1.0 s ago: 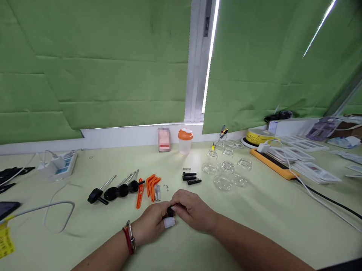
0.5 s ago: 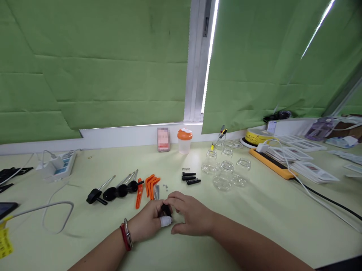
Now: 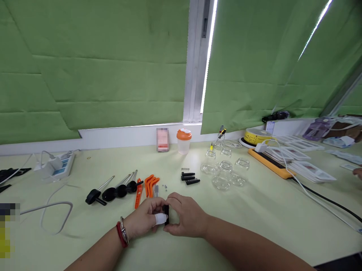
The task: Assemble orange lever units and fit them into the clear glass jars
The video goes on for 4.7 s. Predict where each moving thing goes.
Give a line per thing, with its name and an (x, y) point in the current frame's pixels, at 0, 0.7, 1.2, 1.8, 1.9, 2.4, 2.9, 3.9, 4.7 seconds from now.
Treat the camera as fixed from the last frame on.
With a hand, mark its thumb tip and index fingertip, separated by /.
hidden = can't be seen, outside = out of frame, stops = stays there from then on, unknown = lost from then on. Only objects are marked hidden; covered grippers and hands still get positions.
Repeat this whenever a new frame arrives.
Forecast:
black plastic lever housing: (166, 212) (165, 218) (157, 216) (157, 216) (157, 216) hidden hidden hidden hidden
black plastic lever housing: (193, 181) (193, 181) (189, 182) (184, 194) (180, 199) (172, 210) (169, 210) (169, 211) (172, 210)
small metal spring: hidden hidden hidden (194, 180) (194, 180) (194, 180) (191, 184) (184, 193) (188, 197)
left hand: (167, 220)/(170, 214) (163, 209)/(163, 211) (154, 206)/(156, 211) (154, 202)/(156, 202) (158, 202)/(162, 198) (169, 211)/(173, 209) (167, 209)/(171, 209) (167, 211)/(170, 210) (172, 212)/(174, 214)
right hand: (167, 233)/(163, 206) (163, 239)/(159, 203) (191, 184)/(187, 184) (188, 196)/(183, 196) (183, 202)/(178, 201) (183, 193)/(180, 194) (196, 182)/(191, 180) (187, 195)/(181, 193) (187, 201)/(183, 200)

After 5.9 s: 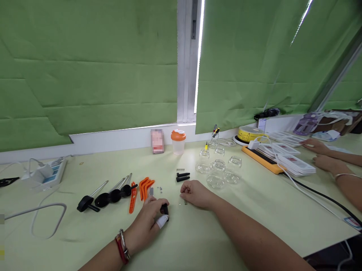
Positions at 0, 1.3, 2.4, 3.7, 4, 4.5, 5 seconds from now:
small metal spring: (186, 202) (183, 200) (174, 203) (181, 198) (181, 195) (169, 203) (167, 203)
left hand: (166, 216)/(170, 208) (165, 217)/(170, 209) (167, 217)/(172, 214) (168, 218)/(172, 212) (167, 218)/(171, 213) (167, 218)/(168, 216) (166, 218)/(168, 217)
right hand: (181, 195)/(182, 195) (182, 205)/(179, 208) (170, 207)/(166, 209) (181, 203)/(180, 198) (179, 197)/(178, 199) (172, 199)/(168, 198) (170, 203)/(166, 204)

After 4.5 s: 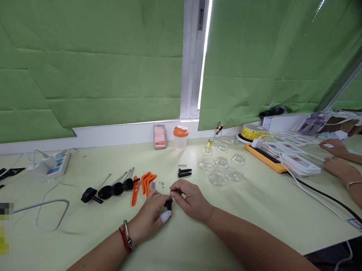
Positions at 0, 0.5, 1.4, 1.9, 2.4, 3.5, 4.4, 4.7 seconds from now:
black plastic lever housing: (169, 205) (168, 205) (167, 203) (172, 209) (171, 209) (164, 206) (161, 207) (160, 204)
black plastic lever housing: (185, 175) (185, 175) (185, 175) (185, 175) (185, 175) (185, 175) (179, 183) (173, 193)
left hand: (168, 211)/(170, 210) (167, 211)/(170, 211) (169, 210)/(172, 207) (159, 228)/(162, 200) (160, 233)/(164, 204) (164, 218)/(167, 200) (161, 220)/(168, 202) (162, 205)/(165, 185)
right hand: (174, 193)/(170, 192) (172, 198)/(168, 198) (170, 208)/(169, 203) (168, 203)/(170, 198) (169, 210)/(168, 200) (172, 198)/(171, 188) (187, 186)/(184, 186) (180, 198)/(180, 193)

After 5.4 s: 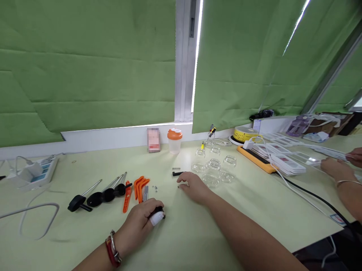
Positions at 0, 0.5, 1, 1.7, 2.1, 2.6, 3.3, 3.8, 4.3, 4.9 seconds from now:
small metal spring: (181, 184) (175, 190) (175, 200) (187, 191) (187, 191) (187, 191) (187, 191) (181, 187) (178, 196) (163, 203)
right hand: (181, 185)/(177, 184) (178, 192)/(170, 192) (173, 195)/(167, 196) (185, 240)/(179, 228) (183, 231)/(181, 231) (174, 211)/(174, 215) (163, 203)/(160, 206) (175, 186)/(171, 187) (180, 198)/(175, 197) (170, 198)/(163, 197)

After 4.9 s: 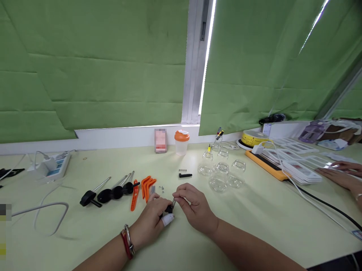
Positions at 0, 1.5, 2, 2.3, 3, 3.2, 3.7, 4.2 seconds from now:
black plastic lever housing: (186, 175) (186, 175) (186, 175) (186, 175) (184, 185) (181, 193) (176, 213) (174, 210)
left hand: (172, 214)/(169, 218) (169, 224)/(171, 199) (172, 225)/(176, 196) (172, 223)/(179, 201) (171, 225)/(178, 203) (171, 221)/(176, 199) (168, 209)/(176, 207) (172, 209)/(175, 209)
right hand: (179, 199)/(172, 198) (175, 206)/(175, 202) (173, 206)/(171, 204) (179, 200)/(176, 197) (186, 186)/(181, 185) (181, 195)/(175, 189) (174, 215)/(166, 195) (186, 172)/(180, 168)

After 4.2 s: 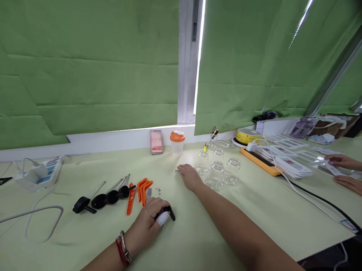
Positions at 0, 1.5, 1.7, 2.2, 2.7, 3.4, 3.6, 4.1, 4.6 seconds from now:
small metal spring: (178, 171) (175, 187) hidden hidden hidden hidden (184, 185) hidden hidden
left hand: (168, 211)/(171, 211) (170, 210)/(168, 211) (169, 213)/(164, 214) (170, 214)/(168, 211) (170, 211)/(176, 203) (170, 210)/(175, 201) (170, 209)/(175, 201) (170, 210)/(174, 198) (170, 210)/(174, 196)
right hand: (182, 173)/(177, 169) (182, 191)/(172, 185) (181, 191)/(171, 187) (183, 192)/(178, 187) (183, 192)/(180, 187) (185, 189)/(184, 186) (184, 190)/(183, 186) (181, 192)/(180, 192) (182, 192)/(180, 193)

